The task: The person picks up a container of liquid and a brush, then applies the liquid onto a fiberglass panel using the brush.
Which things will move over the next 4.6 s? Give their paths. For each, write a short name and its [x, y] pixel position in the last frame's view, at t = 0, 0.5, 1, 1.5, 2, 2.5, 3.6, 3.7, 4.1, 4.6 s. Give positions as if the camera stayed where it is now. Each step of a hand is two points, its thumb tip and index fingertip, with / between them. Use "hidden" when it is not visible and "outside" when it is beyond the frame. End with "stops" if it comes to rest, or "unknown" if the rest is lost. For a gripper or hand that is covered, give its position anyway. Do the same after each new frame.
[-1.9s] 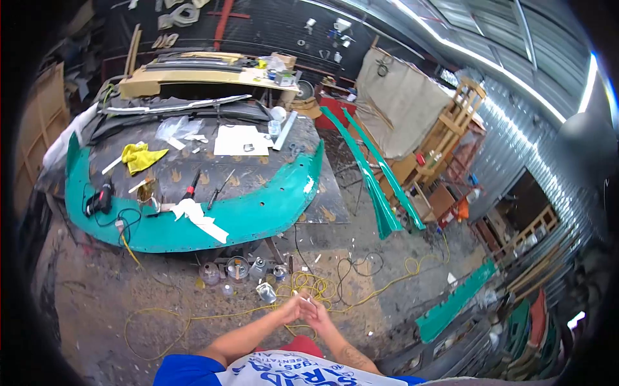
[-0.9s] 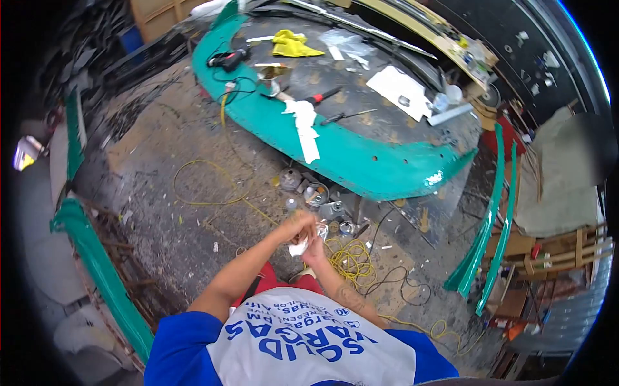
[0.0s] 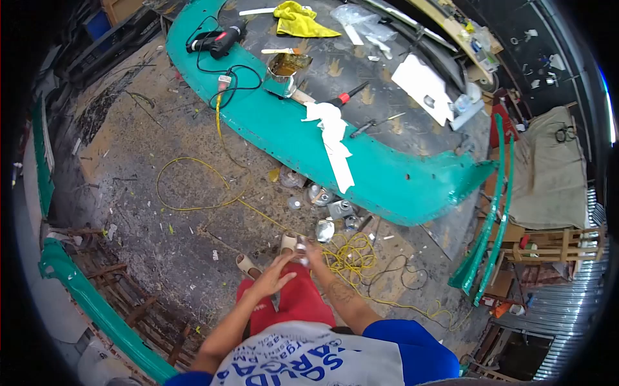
left hand: [295, 273]/[295, 255] [240, 321]/[238, 321] [243, 339]/[244, 340] [197, 291]/[199, 290] [186, 272]/[186, 272] [162, 220]/[167, 217] [176, 123]/[183, 125] [177, 124]/[183, 126] [180, 89]/[188, 90] [226, 52]/[231, 55]
right hand: [305, 238]/[301, 240] [327, 219]/[330, 221] [342, 301]/[338, 297] [309, 300]/[308, 296] [306, 288]/[306, 285] [290, 222]/[288, 218] [223, 195]/[227, 199] [226, 191]/[229, 195] [231, 190]/[235, 194] [223, 194]/[230, 197]

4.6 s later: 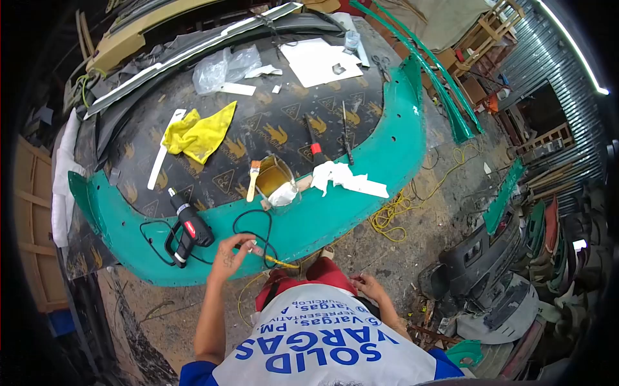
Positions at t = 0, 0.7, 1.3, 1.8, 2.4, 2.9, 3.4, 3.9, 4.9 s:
wooden-handled paintbrush: [253, 180] [253, 180] [245, 177] [248, 188] [257, 254] [259, 384] outside outside outside
cut-open metal container of amber liquid: [276, 181] [276, 181] [276, 181] [276, 182] [293, 225] [272, 323] outside outside outside
left hand: [250, 244]/[253, 239] [244, 188]/[237, 195] [243, 191]/[245, 197] [240, 192]/[239, 186] [251, 264]/[249, 256] outside outside outside outside
right hand: [350, 282]/[350, 277] [374, 238]/[372, 236] [308, 220]/[306, 215] [290, 200]/[289, 203] [325, 225]/[323, 216] [287, 309]/[281, 303] outside/[219, 381] outside outside

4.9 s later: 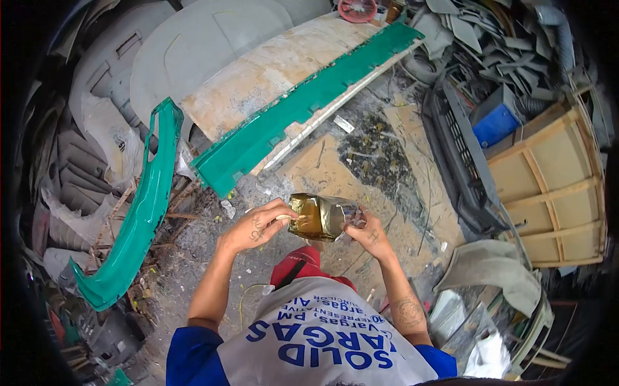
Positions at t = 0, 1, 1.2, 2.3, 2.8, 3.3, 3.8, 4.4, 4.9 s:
wooden-handled paintbrush: [289, 217] [276, 95] [279, 101] [245, 100] [228, 130] [203, 159] [210, 157] [195, 173] [208, 157]
cut-open metal container of amber liquid: [322, 217] [292, 98] [288, 86] [255, 98] [246, 109] [246, 111] [262, 103] [273, 102] [277, 102]
left hand: [287, 222]/[296, 216] [273, 100]/[274, 95] [279, 103]/[279, 100] [243, 103]/[244, 99] [226, 134]/[227, 133] [202, 166]/[202, 165] [218, 161]/[211, 159] [196, 176]/[194, 175] [219, 156]/[210, 152]
right hand: [344, 228]/[358, 206] [309, 95]/[306, 89] [301, 82]/[295, 82] [266, 90]/[268, 89] [258, 98]/[262, 97] [257, 95]/[260, 96] [275, 85]/[277, 87] [287, 84]/[290, 86] [293, 82]/[295, 85]

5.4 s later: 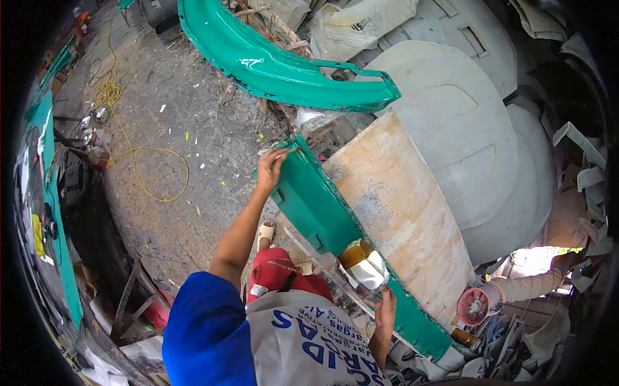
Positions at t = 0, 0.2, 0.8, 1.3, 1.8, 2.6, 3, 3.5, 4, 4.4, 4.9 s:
wooden-handled paintbrush: [287, 152] [310, 178] [303, 176] [359, 242] [322, 193] [347, 226] [307, 175] [364, 251] [311, 183] [306, 175] [287, 145]
cut-open metal container of amber liquid: [364, 266] [369, 269] [381, 261] [374, 249] [371, 245] [391, 272] [396, 280] [397, 283] [393, 280] [377, 267] [366, 259]
left hand: [287, 161]/[292, 154] [306, 191]/[309, 181] [298, 179]/[299, 176] [357, 241]/[361, 241] [316, 193]/[318, 189] [340, 230]/[344, 227] [307, 182]/[309, 177] [354, 256]/[362, 251] [307, 194]/[313, 185] [301, 178]/[307, 176] [285, 153]/[288, 145]
right hand: [383, 288]/[382, 282] [388, 289]/[387, 284] [400, 273]/[398, 271] [386, 260]/[386, 257] [386, 257]/[385, 255] [406, 287]/[404, 284] [410, 294]/[409, 291] [411, 299]/[408, 294] [408, 297]/[404, 292] [394, 285]/[393, 280] [384, 279]/[382, 275]

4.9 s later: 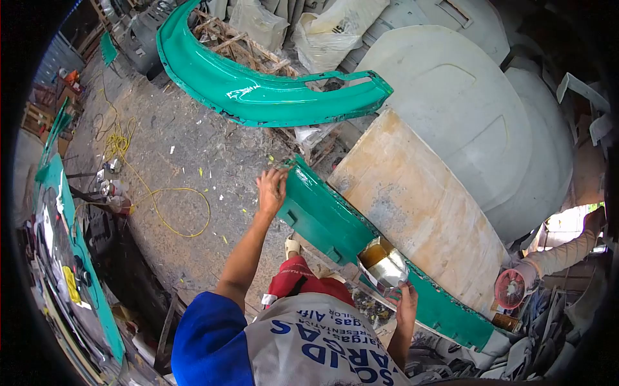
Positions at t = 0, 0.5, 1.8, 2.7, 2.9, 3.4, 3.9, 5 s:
wooden-handled paintbrush: [285, 170] [288, 176] [291, 176] [296, 177] [287, 191] [338, 226] [302, 192] [321, 223]
cut-open metal container of amber liquid: [383, 265] [383, 266] [389, 270] [375, 257] [368, 253] [350, 237] [363, 240] [396, 270]
left hand: [285, 177]/[286, 169] [285, 190]/[288, 178] [287, 189]/[294, 180] [288, 186]/[298, 180] [276, 202]/[286, 197] [328, 224]/[333, 224] [294, 187]/[295, 188] [319, 230]/[324, 225]
right hand: [403, 283]/[402, 279] [403, 283]/[403, 280] [409, 288]/[408, 283] [394, 273]/[396, 267] [387, 269]/[391, 263] [362, 249]/[374, 244] [377, 252]/[386, 250] [412, 288]/[413, 284]

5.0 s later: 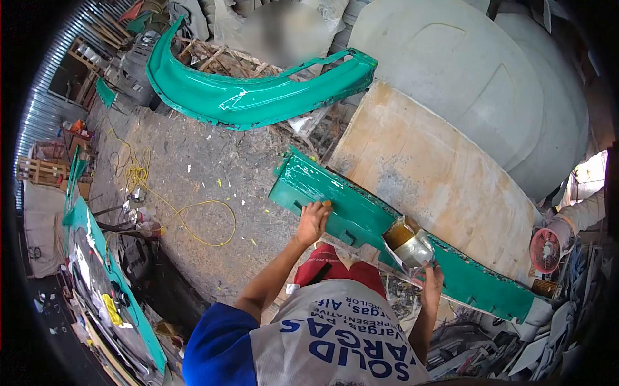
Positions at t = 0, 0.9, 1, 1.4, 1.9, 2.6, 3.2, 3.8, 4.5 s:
wooden-handled paintbrush: [324, 207] [291, 185] [277, 178] [301, 194] [341, 214] [378, 228] [390, 242] [353, 222] [377, 241]
cut-open metal container of amber liquid: [409, 245] [406, 245] [408, 247] [420, 252] [425, 249] [422, 252] [452, 267] [451, 280] [455, 283]
left hand: [323, 215]/[328, 208] [286, 186]/[290, 185] [273, 178]/[276, 177] [306, 206]/[308, 196] [334, 215]/[338, 213] [370, 227]/[372, 226] [391, 253]/[397, 245] [356, 234]/[359, 230] [377, 251]/[383, 245]
right hand: [427, 263]/[430, 258] [426, 262]/[427, 258] [428, 264]/[430, 258] [439, 268]/[440, 262] [440, 260]/[441, 255] [435, 262]/[439, 256] [465, 282]/[467, 273] [465, 298]/[464, 295] [468, 304]/[467, 301]

